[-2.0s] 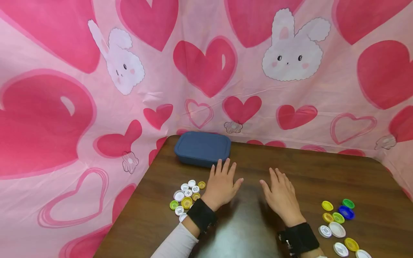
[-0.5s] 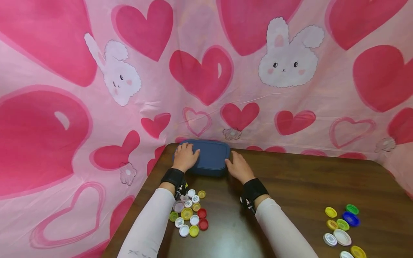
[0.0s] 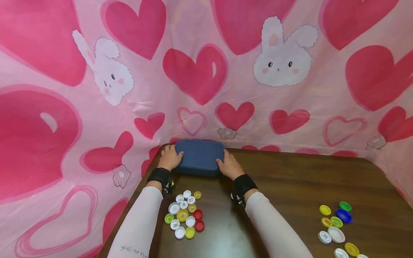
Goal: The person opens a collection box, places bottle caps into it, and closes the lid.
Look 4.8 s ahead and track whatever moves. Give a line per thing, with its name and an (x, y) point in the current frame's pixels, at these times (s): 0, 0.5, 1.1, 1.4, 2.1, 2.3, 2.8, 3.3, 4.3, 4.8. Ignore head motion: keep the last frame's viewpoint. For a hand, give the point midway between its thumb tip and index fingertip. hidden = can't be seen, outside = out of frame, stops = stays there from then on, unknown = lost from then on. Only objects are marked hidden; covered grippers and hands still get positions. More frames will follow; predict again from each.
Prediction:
blue plastic box: (199, 163) (201, 164) (214, 168) (222, 173) (242, 190) (246, 195) (252, 211) (254, 215) stops
blue plastic lid: (199, 154) (201, 154) (214, 162) (222, 165) (242, 185) (246, 191) (252, 207) (254, 211) stops
left hand: (174, 150) (176, 150) (188, 157) (196, 162) (213, 179) (217, 186) (221, 203) (222, 208) (218, 205) (218, 206)
right hand: (218, 156) (220, 156) (235, 162) (245, 166) (269, 188) (273, 194) (282, 211) (286, 215) (290, 215) (290, 215)

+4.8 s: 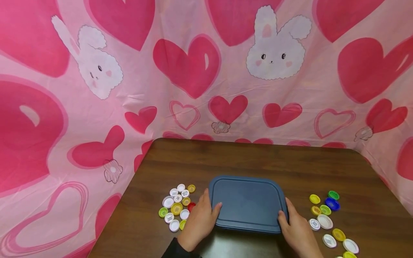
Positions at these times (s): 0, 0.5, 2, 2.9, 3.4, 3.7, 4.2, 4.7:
blue plastic lid: (247, 204) (247, 204) (254, 180) (332, 150) (336, 157) (338, 161) (333, 161) (332, 160)
left hand: (212, 200) (210, 181) (210, 194) stops
right hand: (282, 207) (254, 223) (268, 188) (343, 157) unknown

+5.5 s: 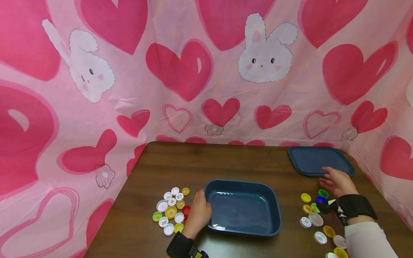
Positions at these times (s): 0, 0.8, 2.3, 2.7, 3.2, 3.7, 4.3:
yellow bottle cap: (306, 197) (306, 197) (304, 196) (304, 193) (288, 188) (267, 191) (260, 199)
right hand: (328, 169) (300, 179) (297, 198) (299, 199) (282, 193) (262, 197) (256, 204)

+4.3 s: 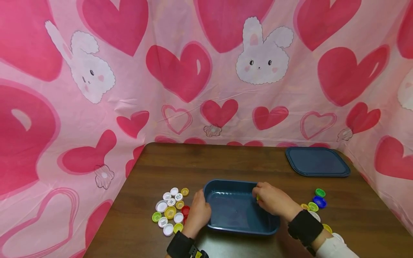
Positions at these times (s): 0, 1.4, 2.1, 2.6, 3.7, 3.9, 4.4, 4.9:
dark green bottle cap: (320, 192) hidden hidden hidden hidden hidden (274, 191) (260, 205)
right hand: (254, 203) (288, 184) (311, 191) (312, 191) (302, 187) (293, 187) (269, 197) (256, 212)

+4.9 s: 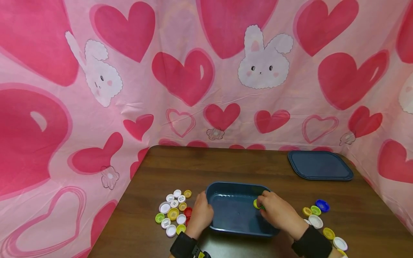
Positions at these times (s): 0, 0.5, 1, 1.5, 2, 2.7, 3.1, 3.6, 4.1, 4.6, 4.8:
blue bottle cap: (322, 206) (322, 206) (322, 206) (322, 206) hidden hidden hidden hidden (297, 192) (271, 210) (267, 218)
right hand: (257, 213) (254, 218) (253, 216) (261, 204) (300, 192) (314, 202) (313, 203) (313, 201) (292, 196) (263, 216) (260, 223)

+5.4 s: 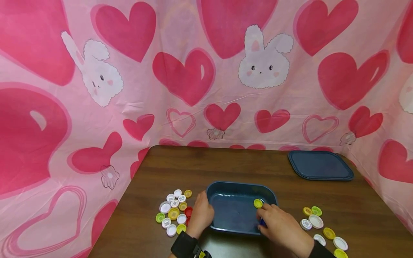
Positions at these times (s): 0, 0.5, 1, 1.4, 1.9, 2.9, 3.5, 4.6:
right hand: (256, 229) (257, 223) (273, 205) (292, 199) (312, 205) (311, 209) (311, 211) (313, 214)

